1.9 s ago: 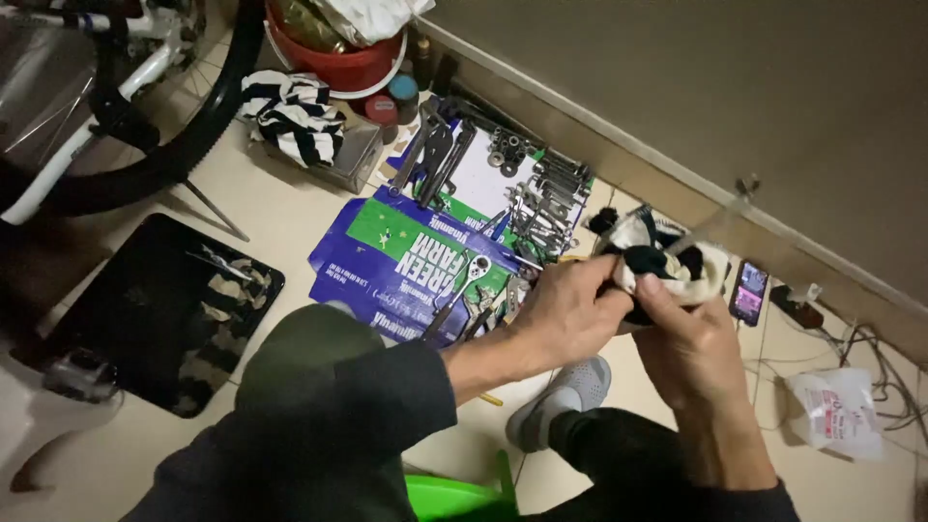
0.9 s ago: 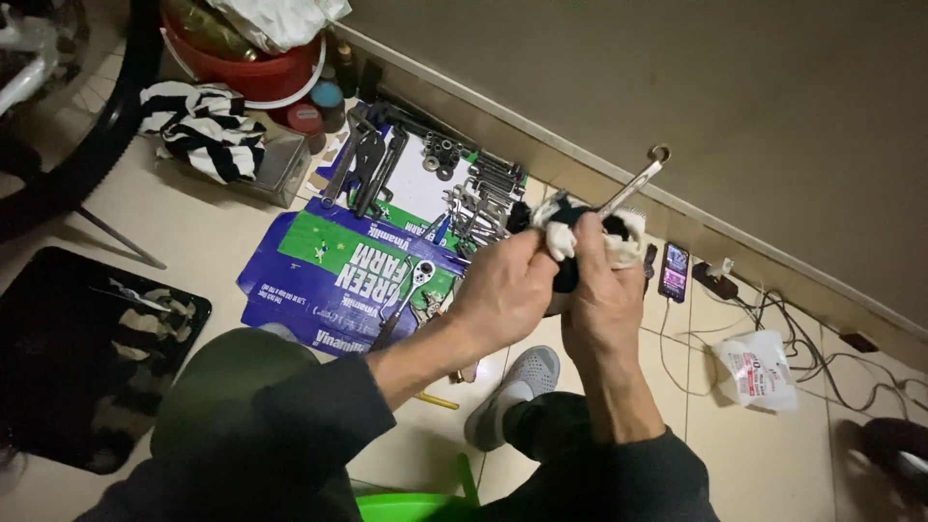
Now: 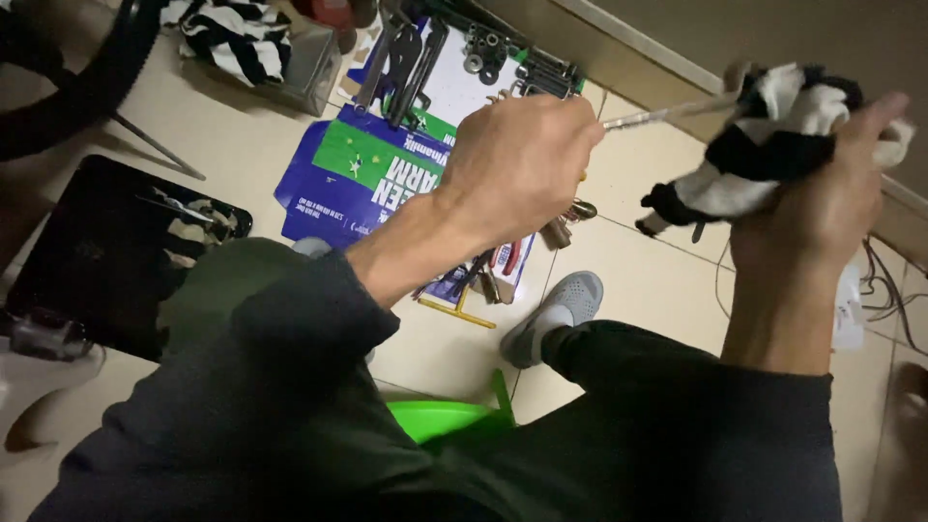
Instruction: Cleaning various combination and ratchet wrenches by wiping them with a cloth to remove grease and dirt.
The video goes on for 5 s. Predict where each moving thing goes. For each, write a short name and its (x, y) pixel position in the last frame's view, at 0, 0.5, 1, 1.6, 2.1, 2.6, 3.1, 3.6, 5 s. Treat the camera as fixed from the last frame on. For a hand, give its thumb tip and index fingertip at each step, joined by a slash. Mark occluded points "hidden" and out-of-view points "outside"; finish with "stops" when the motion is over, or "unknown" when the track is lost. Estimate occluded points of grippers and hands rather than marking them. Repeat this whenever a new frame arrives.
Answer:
silver offset ring wrench: (631, 120) (626, 159) (621, 172) (681, 133) (701, 135) (695, 128) (621, 135) (593, 100) (574, 115)
black and white striped cloth: (776, 142) (730, 177) (700, 193) (769, 155) (663, 164) (683, 156) (627, 194) (603, 188) (632, 210)
left hand: (580, 131)/(573, 158) (585, 150)/(569, 160) (593, 166)/(556, 174) (621, 144)/(608, 193) (612, 167)/(610, 190) (612, 182)/(603, 184) (660, 154)/(639, 173) (631, 34)/(628, 61) (560, 28)/(577, 51)
right hand: (892, 100)/(819, 78) (756, 115)/(756, 115) (705, 129)/(734, 123) (883, 113)/(827, 61) (659, 135)/(666, 119) (702, 101)/(694, 130) (578, 210)/(586, 204) (565, 166)/(582, 167) (592, 202)/(618, 142)

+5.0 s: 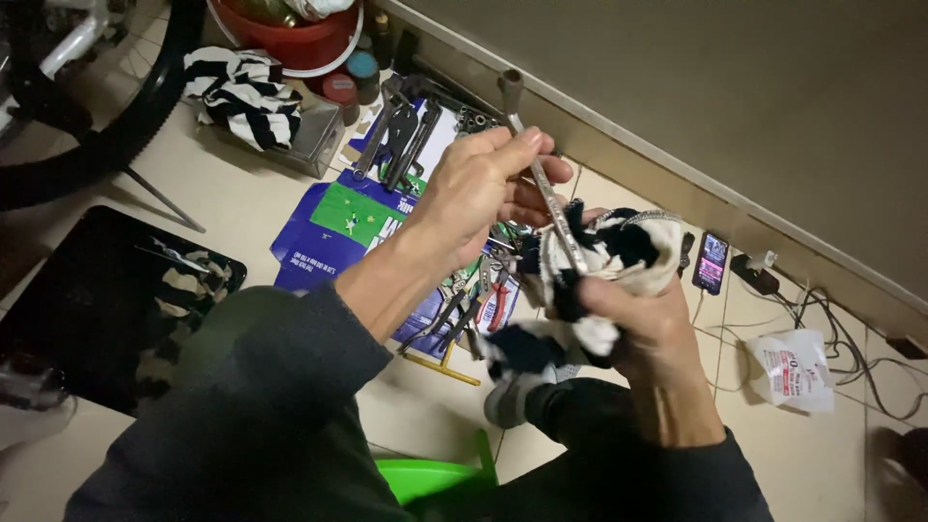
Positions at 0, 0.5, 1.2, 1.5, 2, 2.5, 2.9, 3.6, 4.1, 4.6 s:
silver offset ring wrench: (548, 196) (521, 199) (577, 181) (566, 172) (580, 189) (583, 200) (588, 201) (582, 202) (583, 220) (560, 220)
black and white striped cloth: (597, 276) (598, 274) (589, 239) (569, 253) (595, 219) (571, 259) (577, 259) (619, 226) (667, 210) (647, 203)
left hand: (536, 129)/(550, 145) (549, 214)/(554, 241) (536, 157)/(570, 223) (549, 152)/(542, 239) (552, 171)/(587, 252) (544, 168)/(586, 224) (561, 158)/(587, 248) (571, 207)/(563, 268) (567, 221)/(589, 212) (557, 210)/(574, 210)
right hand: (564, 268)/(584, 220) (568, 252)/(575, 277) (556, 243)/(582, 201) (539, 312)/(585, 198) (586, 225)/(606, 218) (553, 255)/(566, 241) (560, 263)/(569, 245) (612, 228)/(629, 209) (688, 190)/(694, 181) (638, 198)/(651, 204)

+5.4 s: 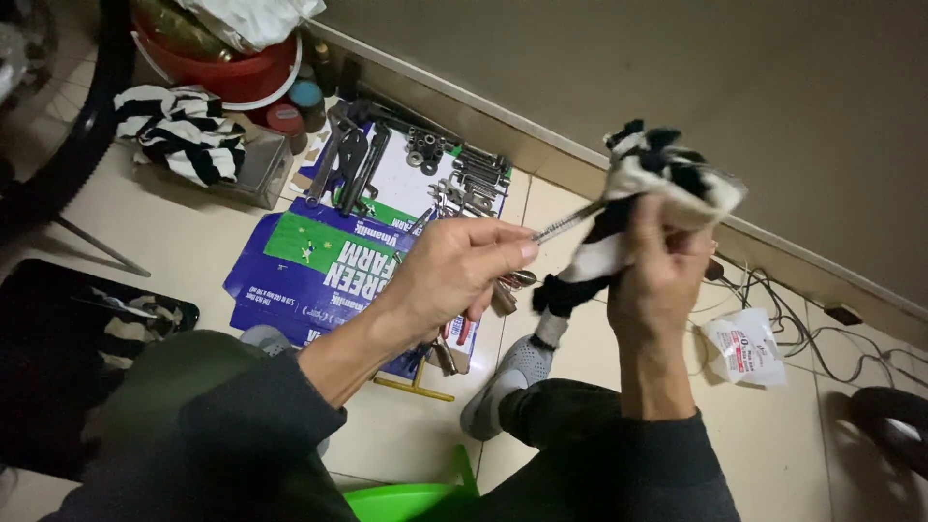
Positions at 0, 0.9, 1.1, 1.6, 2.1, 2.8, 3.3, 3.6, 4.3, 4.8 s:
silver offset ring wrench: (548, 233) (531, 272) (532, 266) (526, 182) (474, 130) (550, 169) (546, 215) (536, 195) (537, 222) (548, 223)
black and white striped cloth: (638, 200) (593, 242) (610, 247) (563, 282) (580, 263) (566, 221) (590, 207) (531, 258) (576, 222) (620, 196)
left hand: (528, 250)/(534, 243) (527, 287)/(531, 283) (518, 281)/(524, 267) (534, 230)/(560, 228) (499, 189)/(516, 216) (496, 201)/(507, 287) (516, 223)/(508, 296) (507, 199)/(496, 279) (508, 210)/(509, 295) (517, 229)/(553, 254)
right hand: (642, 180)/(645, 179) (566, 226)/(588, 206) (573, 236)/(600, 204) (558, 238)/(550, 224) (584, 224)/(578, 213) (557, 211)/(579, 195) (584, 189)/(597, 186) (504, 248)/(518, 247) (560, 194)/(570, 194) (646, 170)/(634, 162)

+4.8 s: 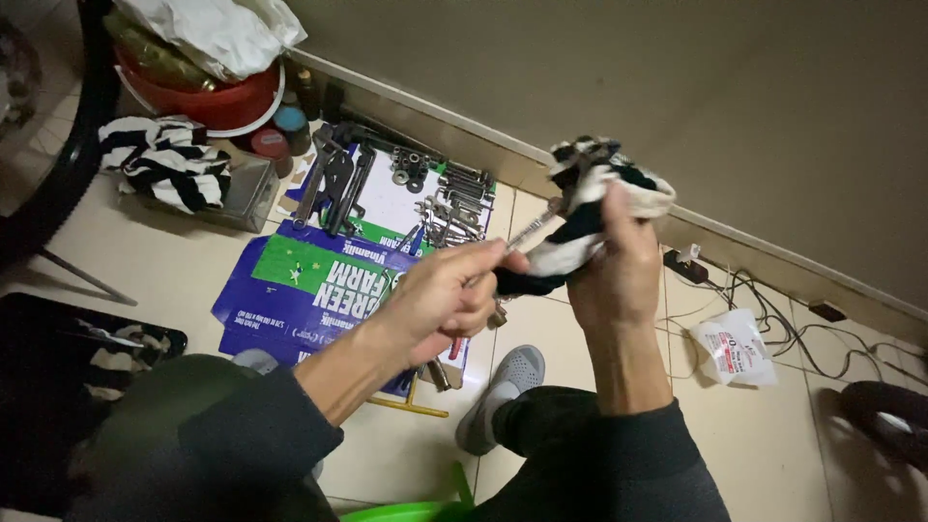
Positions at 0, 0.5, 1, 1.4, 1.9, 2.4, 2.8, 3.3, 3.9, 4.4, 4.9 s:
silver offset ring wrench: (523, 236) (507, 256) (524, 274) (496, 253) (505, 227) (521, 255) (516, 260) (491, 261) (527, 254) (527, 282) (496, 297)
black and white striped cloth: (592, 207) (592, 240) (579, 241) (563, 241) (616, 235) (593, 256) (593, 253) (578, 278) (610, 242) (600, 270) (571, 305)
left hand: (494, 243)/(530, 266) (484, 251)/(506, 284) (520, 280)/(519, 311) (478, 265)/(489, 300) (492, 258)/(507, 247) (497, 283)/(513, 274) (496, 283)/(507, 264) (466, 268)/(475, 250) (500, 269)/(512, 259) (511, 295)/(520, 280) (478, 302)/(482, 298)
right hand: (613, 182)/(603, 175) (565, 217)/(577, 203) (560, 218)/(569, 216) (555, 213)/(569, 227) (666, 194)/(657, 190) (599, 197)/(596, 206) (595, 215)/(592, 216) (567, 273)/(573, 269) (628, 218)/(639, 221) (615, 222)/(611, 230) (542, 275)/(546, 285)

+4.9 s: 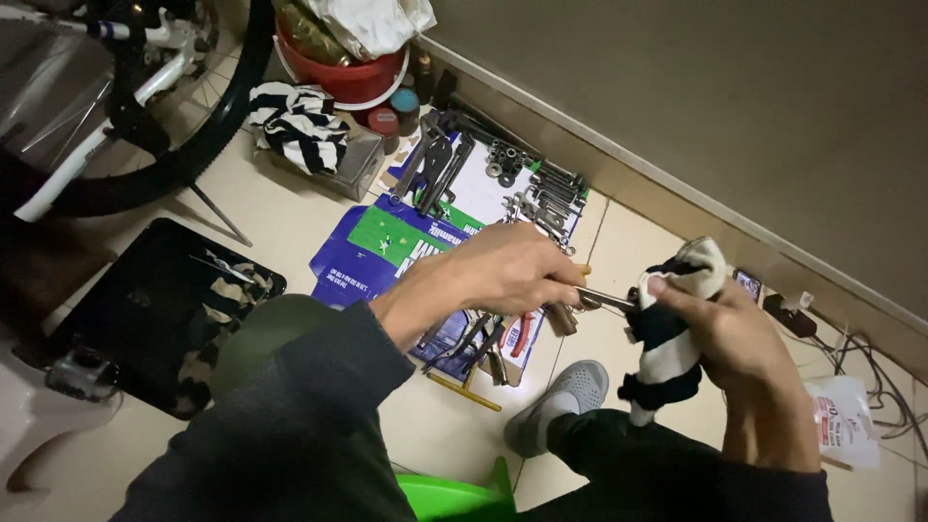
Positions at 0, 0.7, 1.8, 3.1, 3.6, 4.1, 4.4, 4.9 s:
silver offset ring wrench: (594, 297) (584, 282) (626, 281) (613, 261) (644, 271) (621, 261) (616, 272) (622, 270)
black and white striped cloth: (671, 322) (659, 309) (718, 252) (643, 258) (686, 257) (690, 258) (701, 247) (707, 255)
left hand: (577, 298)/(578, 296) (569, 283)/(557, 288) (619, 284)/(617, 321) (605, 275)/(582, 318) (643, 284)/(618, 330) (618, 275)/(611, 313) (615, 285)/(609, 312) (613, 280)/(596, 322)
right hand: (646, 285)/(647, 297) (650, 273)/(664, 261) (735, 211)/(736, 217) (618, 237)/(624, 235) (684, 216)/(693, 217) (743, 214)/(722, 218) (666, 211)/(692, 201) (665, 215)/(696, 209)

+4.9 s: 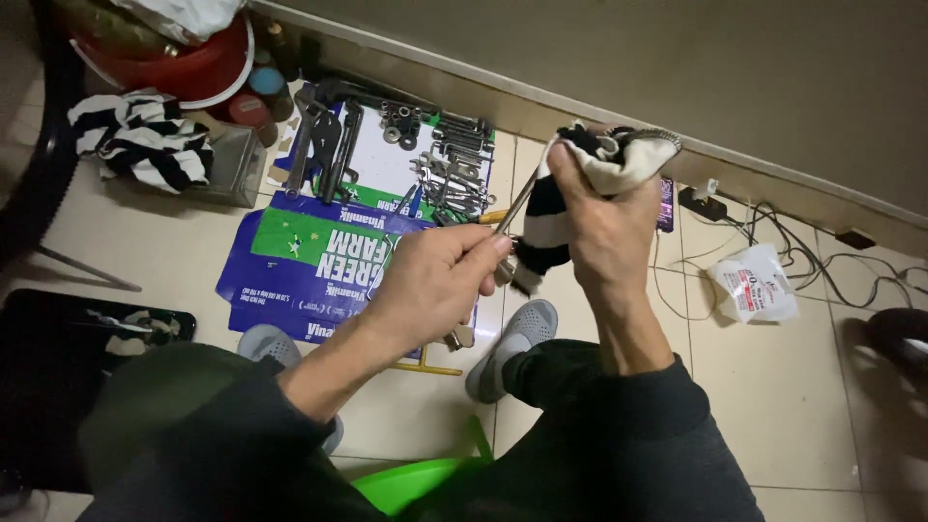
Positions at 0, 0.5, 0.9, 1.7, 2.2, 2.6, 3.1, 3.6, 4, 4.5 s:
black and white striped cloth: (587, 181) (580, 192) (592, 186) (600, 198) (606, 192) (607, 176) (624, 185) (602, 187) (558, 205) (540, 225)
left hand: (501, 233)/(497, 282) (493, 234)/(497, 237) (491, 233)/(499, 229) (493, 227)/(499, 224) (500, 230)/(502, 227) (509, 240)/(520, 265) (507, 234)/(522, 270) (508, 236)/(524, 276) (506, 227)/(522, 271) (494, 214)/(509, 254)
right hand: (536, 150)/(566, 136) (544, 159)/(582, 143) (545, 162)/(582, 146) (601, 169)/(606, 144) (609, 170)/(625, 157) (561, 149)/(601, 113) (588, 144)/(615, 143) (582, 132)/(604, 138) (535, 173)/(538, 166) (511, 206)/(520, 195)

